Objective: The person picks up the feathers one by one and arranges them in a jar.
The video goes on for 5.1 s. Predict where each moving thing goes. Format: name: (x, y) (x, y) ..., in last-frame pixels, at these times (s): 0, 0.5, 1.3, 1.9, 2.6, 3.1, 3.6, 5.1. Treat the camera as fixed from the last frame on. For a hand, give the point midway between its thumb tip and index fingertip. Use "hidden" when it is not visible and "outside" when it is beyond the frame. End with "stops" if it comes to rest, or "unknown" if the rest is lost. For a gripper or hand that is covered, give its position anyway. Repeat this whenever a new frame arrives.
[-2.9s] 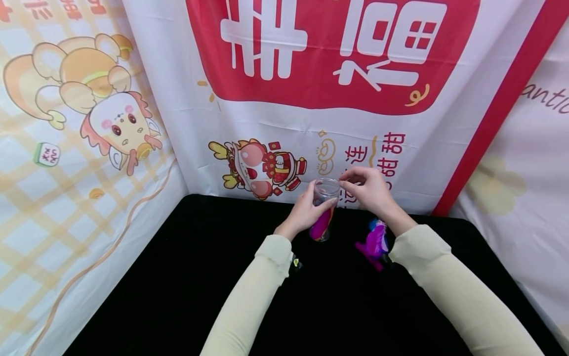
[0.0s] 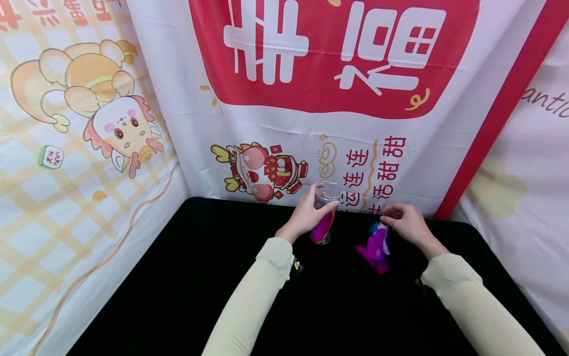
right hand: (376, 216) (378, 221) (380, 228) (381, 230) (376, 230) (375, 232) (377, 230) (368, 236)

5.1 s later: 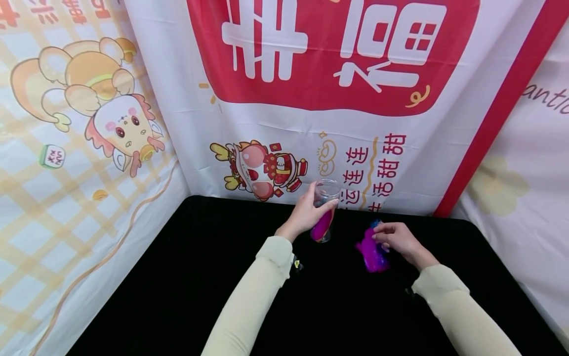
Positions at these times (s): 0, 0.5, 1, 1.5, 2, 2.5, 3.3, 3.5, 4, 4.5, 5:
magenta feather: (371, 249) (370, 248) (369, 246) (369, 245) (368, 243) (367, 243) (369, 241) (370, 240) (370, 238) stops

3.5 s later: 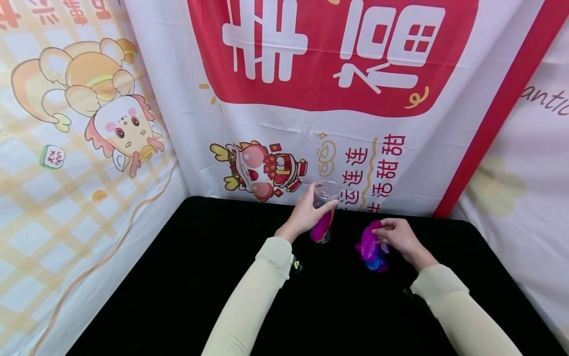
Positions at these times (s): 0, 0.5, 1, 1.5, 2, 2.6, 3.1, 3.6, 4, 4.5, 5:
magenta feather: (369, 240) (369, 239) (370, 237) (370, 236) (371, 236) (371, 232) (370, 228) (369, 224) (369, 220) (366, 216) (365, 211)
right hand: (368, 230) (369, 228) (370, 226) (370, 225) (370, 225) (371, 221) (370, 217) (370, 213) (370, 210) (368, 205) (369, 201)

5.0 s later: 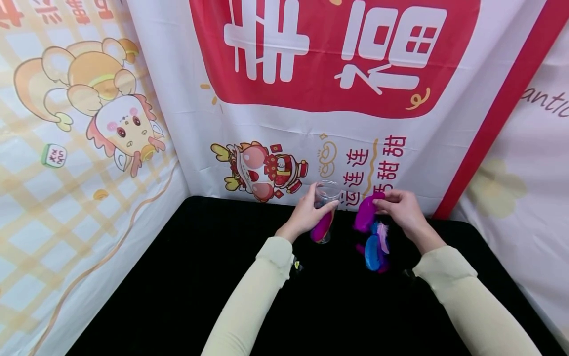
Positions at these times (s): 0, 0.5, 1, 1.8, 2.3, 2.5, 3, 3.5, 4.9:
magenta feather: (366, 212) (367, 204) (367, 199) (365, 190) (363, 184) (362, 183) (360, 177) (355, 174) (343, 178)
right hand: (370, 201) (371, 193) (373, 187) (370, 179) (369, 173) (369, 172) (367, 165) (362, 163) (349, 170)

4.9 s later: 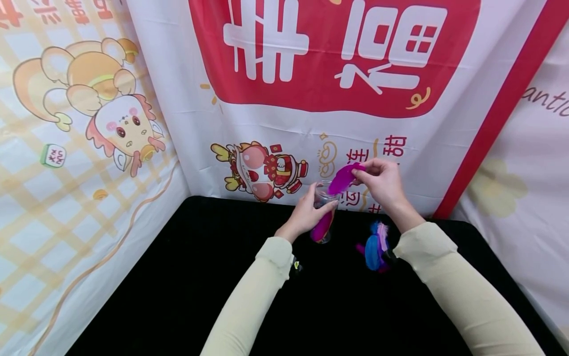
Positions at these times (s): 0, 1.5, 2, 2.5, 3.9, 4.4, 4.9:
magenta feather: (343, 178) (337, 185) (335, 187) (332, 189) (328, 190) (323, 224) (323, 224)
right hand: (349, 170) (344, 178) (341, 182) (339, 183) (329, 180) stops

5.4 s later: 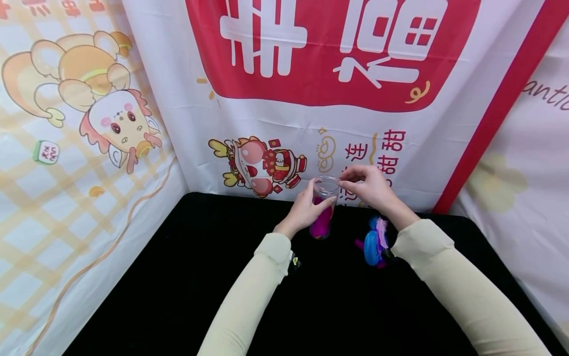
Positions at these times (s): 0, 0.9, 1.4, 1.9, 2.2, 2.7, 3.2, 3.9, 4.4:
right hand: (334, 181) (348, 193) (354, 202) (358, 212) (362, 216) (365, 220) (371, 223) (373, 230) (374, 233)

